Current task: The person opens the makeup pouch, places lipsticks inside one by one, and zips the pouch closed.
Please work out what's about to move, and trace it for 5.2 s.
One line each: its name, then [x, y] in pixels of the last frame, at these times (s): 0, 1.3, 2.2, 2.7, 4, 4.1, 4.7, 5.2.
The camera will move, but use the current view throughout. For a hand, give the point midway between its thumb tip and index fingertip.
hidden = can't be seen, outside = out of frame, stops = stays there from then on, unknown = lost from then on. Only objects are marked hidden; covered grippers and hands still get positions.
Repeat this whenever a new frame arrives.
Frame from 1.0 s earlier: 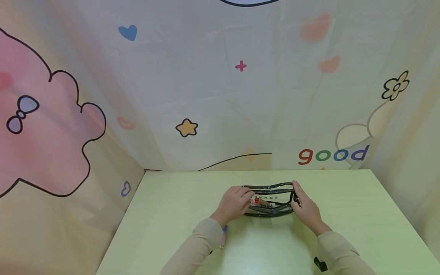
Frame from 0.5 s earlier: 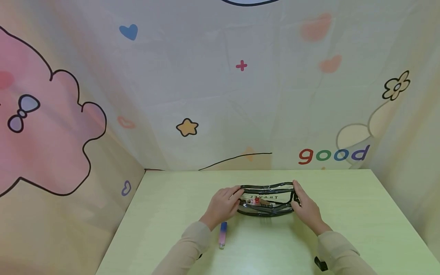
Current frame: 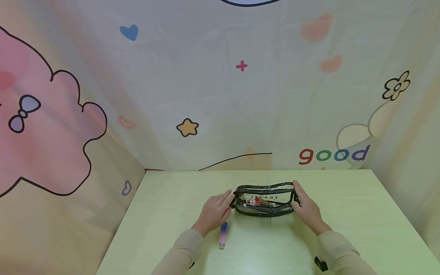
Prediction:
blue and pink gradient lipstick: [223, 235] [223, 235] [228, 237] [230, 236] [231, 222] [232, 220] [235, 211] [239, 203]
left hand: [234, 197] [231, 222] [228, 223] [227, 224] [227, 214] [227, 213] [231, 205] [234, 198]

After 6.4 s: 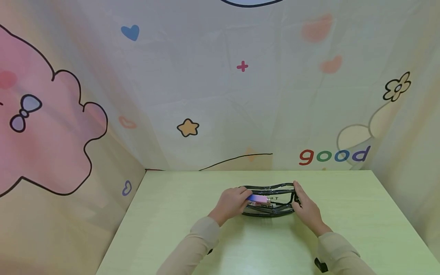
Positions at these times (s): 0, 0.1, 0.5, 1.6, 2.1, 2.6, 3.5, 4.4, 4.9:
blue and pink gradient lipstick: [258, 198] [260, 199] [263, 198] [268, 200] [266, 200] [268, 203] [277, 204] stops
left hand: [252, 193] [253, 193] [256, 193] [261, 194] [261, 194] [262, 195] [261, 195] [255, 189] unknown

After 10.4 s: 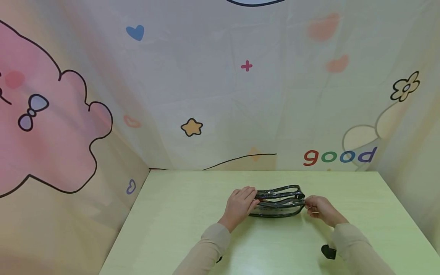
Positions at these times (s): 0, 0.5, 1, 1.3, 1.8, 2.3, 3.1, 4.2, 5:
left hand: [258, 192] [257, 192] [258, 192] [257, 192] [256, 192] [256, 190] [243, 191] stops

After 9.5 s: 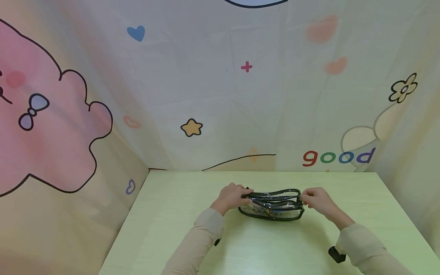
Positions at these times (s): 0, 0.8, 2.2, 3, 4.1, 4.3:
left hand: [253, 192] [250, 192] [252, 194] [261, 189] [272, 197] [271, 197]

